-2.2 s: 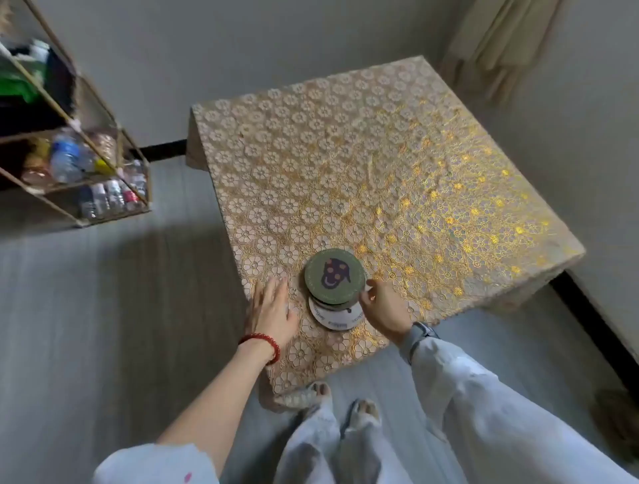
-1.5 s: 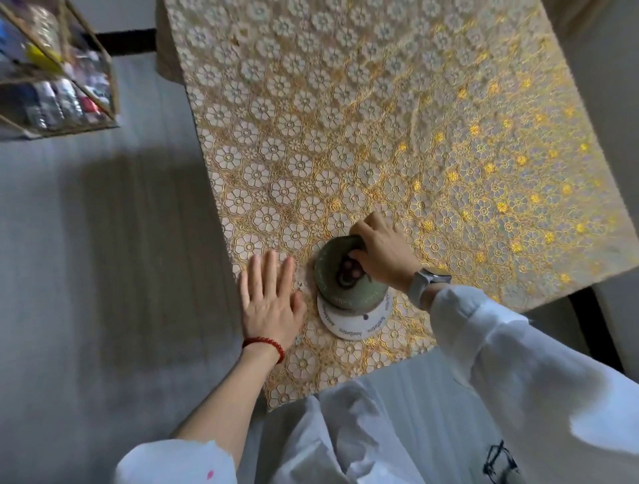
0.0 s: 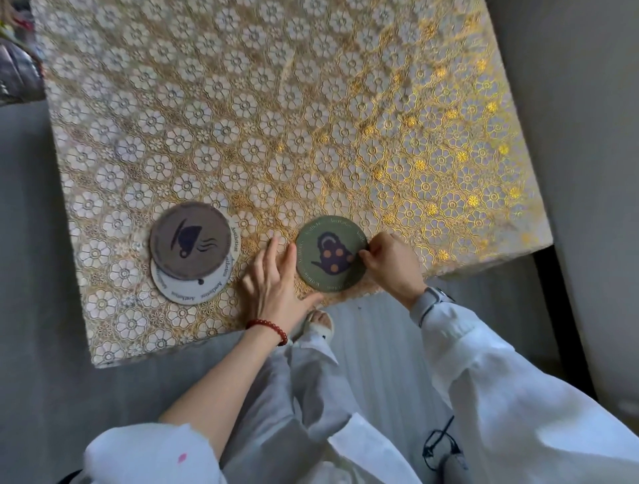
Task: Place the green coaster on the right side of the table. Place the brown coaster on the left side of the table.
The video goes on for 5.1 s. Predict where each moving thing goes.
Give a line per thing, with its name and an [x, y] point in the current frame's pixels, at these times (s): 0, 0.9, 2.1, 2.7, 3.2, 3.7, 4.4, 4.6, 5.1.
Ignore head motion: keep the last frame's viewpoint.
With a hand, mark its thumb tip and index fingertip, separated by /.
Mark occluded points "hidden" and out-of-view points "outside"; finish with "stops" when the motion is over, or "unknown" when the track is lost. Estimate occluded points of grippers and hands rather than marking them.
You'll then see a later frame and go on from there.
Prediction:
brown coffee cup coaster: [190, 240] [190, 240] [190, 240] [190, 240] [190, 240] [190, 240] [189, 230] [168, 208] [85, 122]
left hand: [322, 293]/[291, 240] [326, 289]/[300, 241] [321, 290]/[295, 241] [300, 289]/[290, 246] [121, 271]/[131, 253] outside [94, 135]/[130, 98] [101, 139]/[146, 100] [75, 98]/[120, 67]
right hand: [362, 248]/[372, 250] [375, 253]/[380, 256] [366, 265]/[368, 236] [374, 262]/[373, 241] [185, 279]/[192, 282] [4, 247]/[26, 242] [179, 222]/[234, 218] [188, 207]/[208, 198] [118, 121]/[127, 104]

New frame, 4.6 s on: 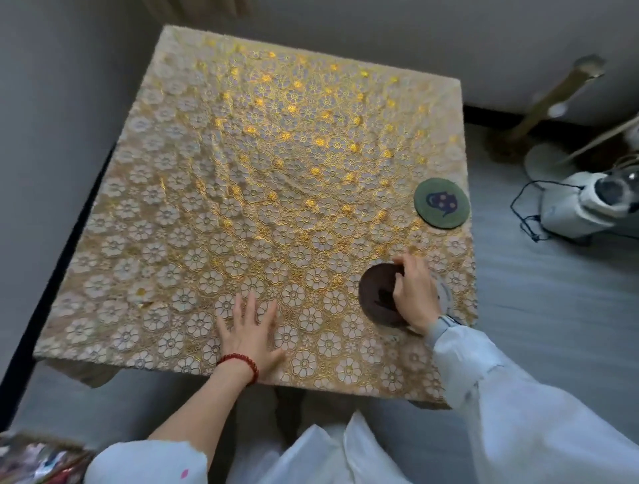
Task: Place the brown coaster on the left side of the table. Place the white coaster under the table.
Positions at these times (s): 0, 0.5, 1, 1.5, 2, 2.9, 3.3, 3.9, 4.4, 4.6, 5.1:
brown coffee cup coaster: [387, 294] [282, 344] stops
white teapot coaster: [439, 297] [439, 297] [439, 297] [439, 297] [439, 297] [439, 297] [417, 305] [400, 289] [97, 259] outside outside
left hand: [291, 344]/[273, 293] [244, 354]/[239, 301] [257, 369]/[249, 314] [256, 363]/[253, 312] [250, 360]/[250, 314] [250, 347]/[249, 316] [335, 311]/[331, 264] [330, 290]/[323, 261] [26, 273]/[25, 249] outside outside
right hand: [400, 273]/[395, 259] [296, 313]/[284, 301] [313, 363]/[319, 330] [302, 366]/[317, 329] [300, 363]/[313, 327] [307, 358]/[318, 329] [407, 303]/[433, 279] [410, 286]/[403, 269] [89, 240]/[72, 222] outside outside

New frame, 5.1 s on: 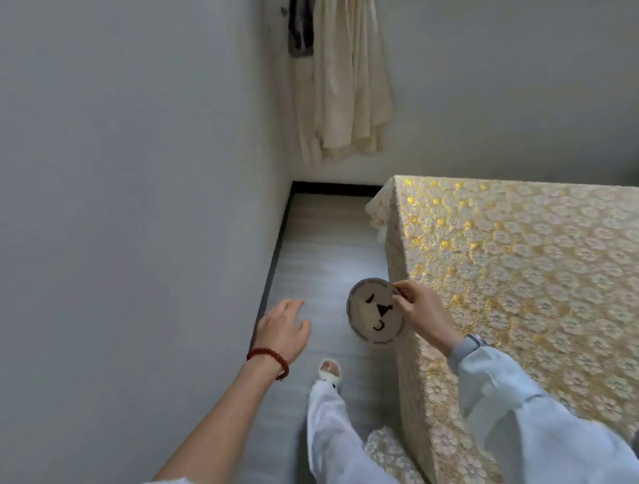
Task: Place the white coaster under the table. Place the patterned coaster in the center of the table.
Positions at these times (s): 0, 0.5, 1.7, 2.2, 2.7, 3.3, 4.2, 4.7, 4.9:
white teapot coaster: [377, 311] [464, 262] [455, 284] [445, 280] [442, 281] [439, 283] [444, 283] stops
left hand: [304, 318]/[300, 298] [395, 230]/[397, 221] [422, 274]/[454, 266] [417, 271]/[448, 264] [417, 274]/[450, 264] [417, 272]/[447, 266] [447, 131]/[451, 134] [471, 99]/[474, 105] [517, 104]/[522, 109]
right hand: [392, 297]/[390, 287] [483, 261]/[474, 247] [450, 304]/[471, 310] [438, 303]/[451, 306] [434, 303]/[447, 306] [433, 304]/[445, 308] [469, 158]/[460, 166] [487, 121]/[483, 126] [522, 131]/[516, 137]

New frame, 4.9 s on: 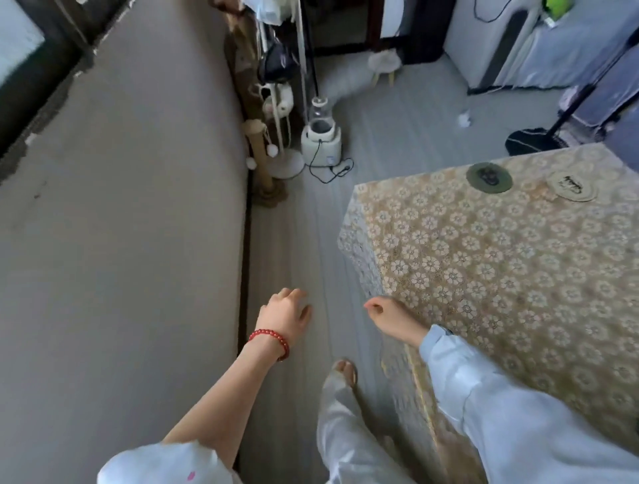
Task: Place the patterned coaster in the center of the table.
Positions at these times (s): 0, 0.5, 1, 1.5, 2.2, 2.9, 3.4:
cream patterned mug coaster: [571, 186] [571, 186] [571, 186] [574, 179] [475, 283] [428, 296] [425, 290]
left hand: [308, 305]/[305, 294] [439, 176]/[441, 170] [521, 168]/[532, 161] [531, 175]/[538, 169] [446, 254]/[459, 242] [406, 282]/[427, 269] [399, 281]/[422, 261]
right hand: [372, 305]/[365, 309] [487, 204]/[479, 208] [577, 186]/[573, 194] [585, 185]/[595, 189] [475, 301]/[482, 297] [432, 313]/[429, 315] [430, 297]/[451, 311]

